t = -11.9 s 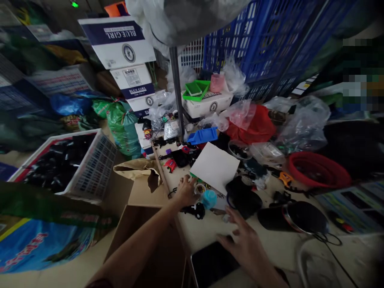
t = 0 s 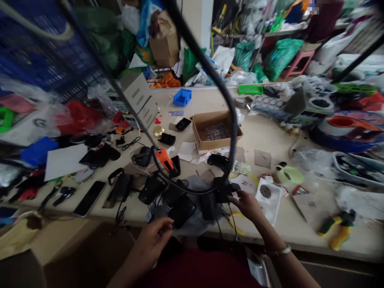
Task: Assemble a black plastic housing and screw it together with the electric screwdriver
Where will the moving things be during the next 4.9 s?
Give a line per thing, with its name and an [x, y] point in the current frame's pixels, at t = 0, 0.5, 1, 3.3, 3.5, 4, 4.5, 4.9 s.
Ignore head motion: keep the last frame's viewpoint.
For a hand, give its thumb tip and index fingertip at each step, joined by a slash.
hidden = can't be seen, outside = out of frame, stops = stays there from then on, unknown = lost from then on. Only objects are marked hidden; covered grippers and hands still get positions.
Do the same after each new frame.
black plastic housing with cord: [182, 211] [182, 211] [182, 211] [182, 211] [182, 211] [182, 211] [178, 209] [192, 208]
black plastic housing with cord: [152, 189] [152, 189] [152, 189] [152, 189] [153, 185] [147, 194] [132, 202] [139, 193]
black plastic housing with cord: [123, 186] [123, 186] [123, 186] [127, 177] [130, 177] [128, 167] stops
left hand: [172, 229]/[175, 223] [117, 235]/[123, 228] [74, 237]/[83, 229] [115, 185]/[115, 184] [117, 182]/[114, 179] [119, 181]/[113, 171] [117, 201]/[126, 201] [129, 198]/[136, 189]
right hand: [231, 196]/[235, 193] [221, 197]/[229, 198] unknown

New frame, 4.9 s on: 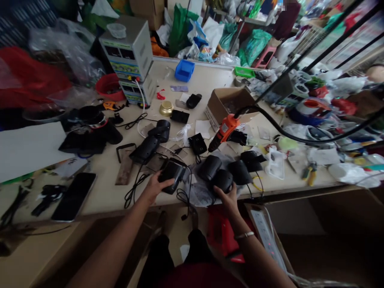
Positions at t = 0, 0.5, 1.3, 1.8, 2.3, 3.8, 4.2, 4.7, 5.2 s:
black plastic housing with cord: [223, 181] [248, 200] [226, 197] [225, 185] [220, 187] [231, 184] [231, 184] [227, 183] [221, 171]
black plastic housing with cord: [172, 176] [182, 169] stops
black U-shaped bracket: [162, 163] [162, 163] [162, 163] [162, 163] [161, 159] [241, 212] [240, 211] [264, 204] [242, 193]
left hand: [175, 180]/[169, 171] [182, 176]/[172, 165] [235, 213]/[217, 193] [231, 198]/[217, 182] [166, 165]/[160, 162] [237, 212]/[219, 192] [251, 214]/[221, 193] [229, 194]/[220, 173] [224, 183]/[214, 164]
right hand: [215, 187]/[231, 181] [256, 212]/[250, 198] [250, 204]/[241, 198] [239, 195]/[240, 182] [222, 188]/[221, 181] [259, 229]/[250, 233] [257, 224]/[246, 228] [275, 210]/[265, 215] [250, 194]/[247, 202]

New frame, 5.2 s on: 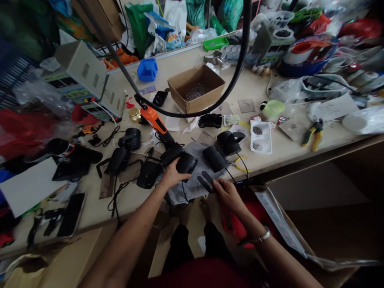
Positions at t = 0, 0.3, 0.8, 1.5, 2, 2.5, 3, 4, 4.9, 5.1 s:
black plastic housing with cord: [187, 163] [196, 170] [199, 170] [194, 166] [194, 168] [195, 169] [192, 170] stops
black U-shaped bracket: [206, 182] [201, 177] [202, 174] [199, 173] [199, 172] [199, 172] [200, 173] stops
left hand: [190, 175]/[181, 158] [197, 183]/[188, 163] [198, 183]/[192, 166] [195, 178]/[186, 161] [196, 180]/[186, 163] [197, 182]/[187, 165] [196, 181]/[194, 168] [193, 185]/[195, 170] [180, 211]/[181, 216] [173, 214]/[177, 218]
right hand: [213, 182]/[215, 190] [205, 178]/[207, 186] [201, 177]/[204, 184] [201, 177]/[204, 182] [197, 174]/[201, 180] [197, 175]/[204, 182] [202, 174]/[206, 180] [257, 131]/[256, 132] [184, 217]/[185, 221] [177, 217]/[179, 219]

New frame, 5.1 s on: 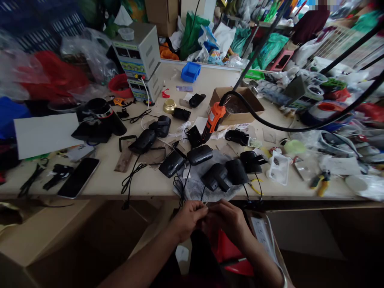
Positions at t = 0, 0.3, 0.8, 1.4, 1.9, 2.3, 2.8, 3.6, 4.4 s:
left hand: [212, 208]/[208, 214] [208, 191]/[211, 196] [216, 196]/[216, 194] [212, 194]/[214, 192] [213, 194]/[214, 192] [214, 195]/[216, 192] [210, 188]/[211, 187] [217, 182]/[202, 172] [214, 188]/[205, 171]
right hand: [212, 213]/[210, 215] [221, 180]/[224, 180] [227, 176]/[229, 185] [222, 176]/[227, 185] [217, 176]/[224, 184] [220, 179]/[225, 188] [221, 175]/[226, 172] [223, 175]/[225, 177] [220, 173]/[223, 177]

